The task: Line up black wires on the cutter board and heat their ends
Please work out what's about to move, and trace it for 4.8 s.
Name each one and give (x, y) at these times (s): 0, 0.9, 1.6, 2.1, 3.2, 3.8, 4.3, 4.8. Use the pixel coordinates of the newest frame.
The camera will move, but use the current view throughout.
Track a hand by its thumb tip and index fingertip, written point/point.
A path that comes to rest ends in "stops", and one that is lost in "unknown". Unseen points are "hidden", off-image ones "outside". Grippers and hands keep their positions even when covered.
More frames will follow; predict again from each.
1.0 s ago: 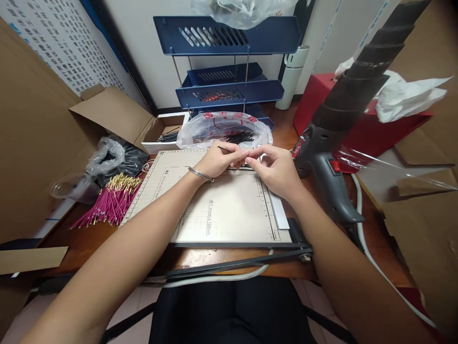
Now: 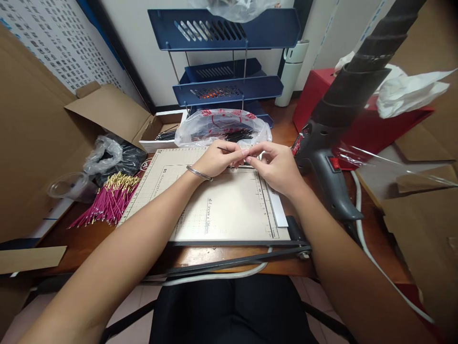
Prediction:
thin black wire: (230, 152) (225, 144) (226, 146) (226, 144) (230, 139) (235, 142) (237, 146) (235, 142)
left hand: (257, 152)/(238, 166) (240, 145)/(231, 161) (239, 149)/(234, 163) (236, 150)/(232, 162) (241, 138)/(238, 151) (247, 142)/(243, 151) (246, 148)/(244, 151) (243, 144)/(242, 149)

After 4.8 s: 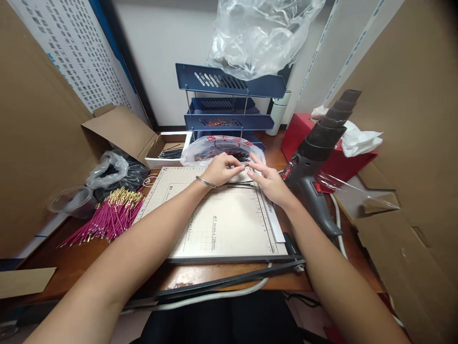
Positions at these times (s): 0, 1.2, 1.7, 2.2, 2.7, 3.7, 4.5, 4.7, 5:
thin black wire: (238, 166) (239, 169) (238, 169) (241, 171) (238, 167) (239, 180) stops
left hand: (244, 169)/(243, 172) (245, 170)/(245, 171) (247, 173)/(246, 176) (243, 170)/(244, 170) (239, 167)/(238, 169) (235, 178)/(235, 178) (237, 177)/(238, 178) stops
right hand: (244, 173)/(240, 163) (247, 173)/(245, 170) (247, 172)/(247, 174) (250, 170)/(251, 174) (249, 169)/(252, 166) (251, 175)/(252, 161) stops

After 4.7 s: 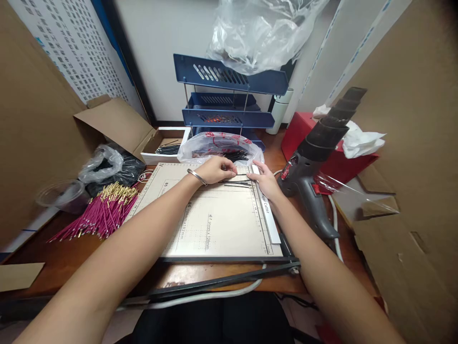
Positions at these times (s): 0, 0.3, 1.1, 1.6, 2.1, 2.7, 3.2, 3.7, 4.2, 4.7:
left hand: (235, 173)/(236, 174) (235, 173)/(236, 174) (236, 172)/(236, 174) (236, 172)/(236, 173) (238, 171)/(237, 172) (236, 120)/(236, 126) (223, 162)/(227, 156) (245, 159)/(244, 161) (238, 172)/(238, 173) (240, 173)/(242, 175)

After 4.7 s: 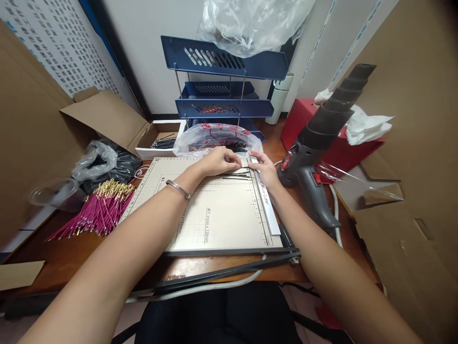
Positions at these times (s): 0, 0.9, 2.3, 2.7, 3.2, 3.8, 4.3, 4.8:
left hand: (238, 166)/(241, 168) (245, 164)/(244, 165) (248, 169)/(246, 170) (241, 167)/(244, 169) (244, 166)/(244, 167) stops

